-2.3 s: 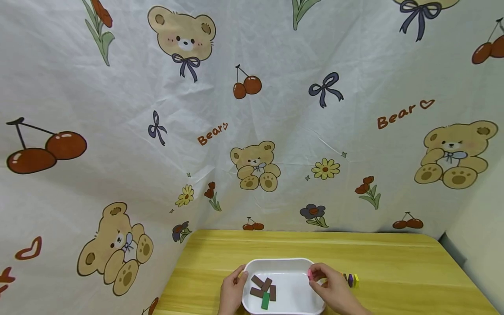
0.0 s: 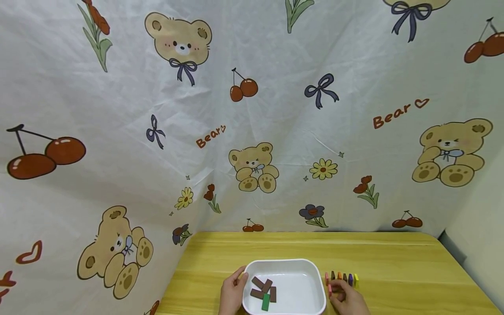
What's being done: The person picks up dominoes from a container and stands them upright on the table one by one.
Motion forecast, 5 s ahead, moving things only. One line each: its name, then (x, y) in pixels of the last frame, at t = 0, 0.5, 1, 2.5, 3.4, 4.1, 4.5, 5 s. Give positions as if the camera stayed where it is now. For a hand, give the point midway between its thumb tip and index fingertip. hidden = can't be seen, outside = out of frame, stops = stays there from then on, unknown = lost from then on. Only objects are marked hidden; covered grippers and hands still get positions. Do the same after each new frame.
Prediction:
right hand: (334, 293) (336, 289) (318, 284) (278, 286) (271, 288) (277, 291) stops

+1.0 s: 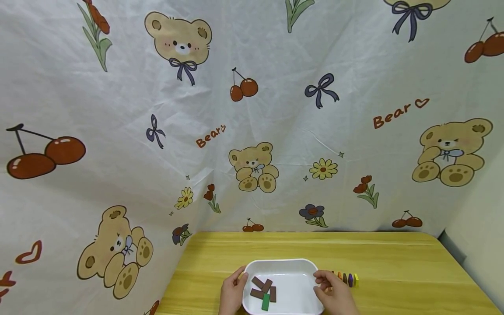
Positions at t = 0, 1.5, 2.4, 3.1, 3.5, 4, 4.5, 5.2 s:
brown domino: (272, 294) (272, 294) (273, 296) (276, 294) (275, 289) (275, 288) (276, 288) (283, 285)
right hand: (318, 284) (278, 286) (271, 288) (277, 291) (279, 291) (276, 292) (278, 293) (284, 288)

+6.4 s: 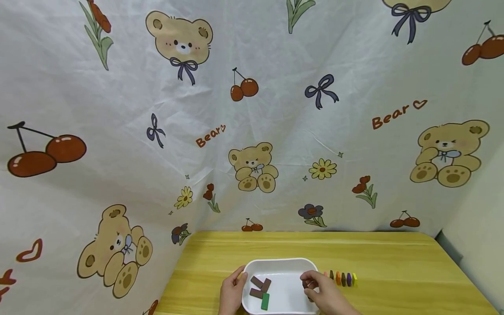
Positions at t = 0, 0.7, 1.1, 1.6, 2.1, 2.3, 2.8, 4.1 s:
brown domino: (306, 283) (322, 281) (331, 284) (334, 289) stops
right hand: (305, 288) (322, 285) (332, 285) (336, 289) (337, 294) (337, 294) (338, 292) (306, 289)

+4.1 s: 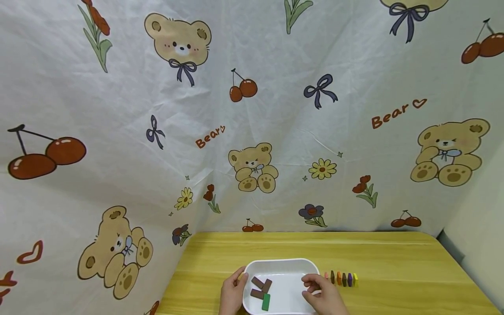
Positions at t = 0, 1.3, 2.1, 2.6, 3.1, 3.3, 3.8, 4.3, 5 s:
brown domino: (266, 286) (266, 286) (266, 286) (267, 286) (268, 285) (269, 285) (270, 285) (270, 283) (283, 275)
right hand: (306, 290) (276, 291) (271, 288) (270, 283) (269, 287) (270, 288) (272, 289) (271, 288) (284, 281)

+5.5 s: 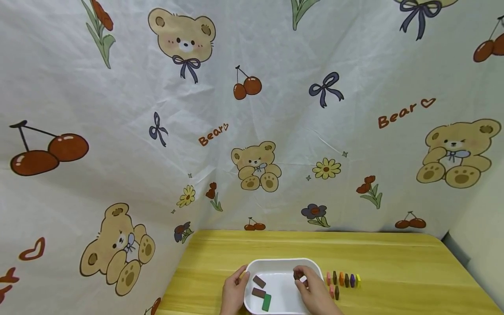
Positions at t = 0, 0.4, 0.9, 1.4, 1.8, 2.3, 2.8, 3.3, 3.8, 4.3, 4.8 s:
brown domino: (298, 275) (308, 278) (325, 280) (341, 282) (343, 291) stops
right hand: (298, 278) (309, 282) (327, 284) (343, 285) (346, 294) (347, 294) (347, 294) (350, 294) (347, 289) (325, 287) (300, 286)

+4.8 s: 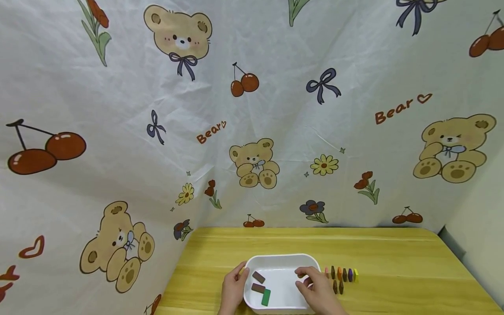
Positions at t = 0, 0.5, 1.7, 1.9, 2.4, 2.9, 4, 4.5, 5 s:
brown domino: (258, 277) (258, 277) (258, 277) (259, 277) (262, 278) (266, 278) (269, 276) (272, 275) (278, 273)
right hand: (299, 281) (286, 284) (269, 284) (266, 285) (268, 284) (274, 285) (275, 278) (275, 281) (280, 280)

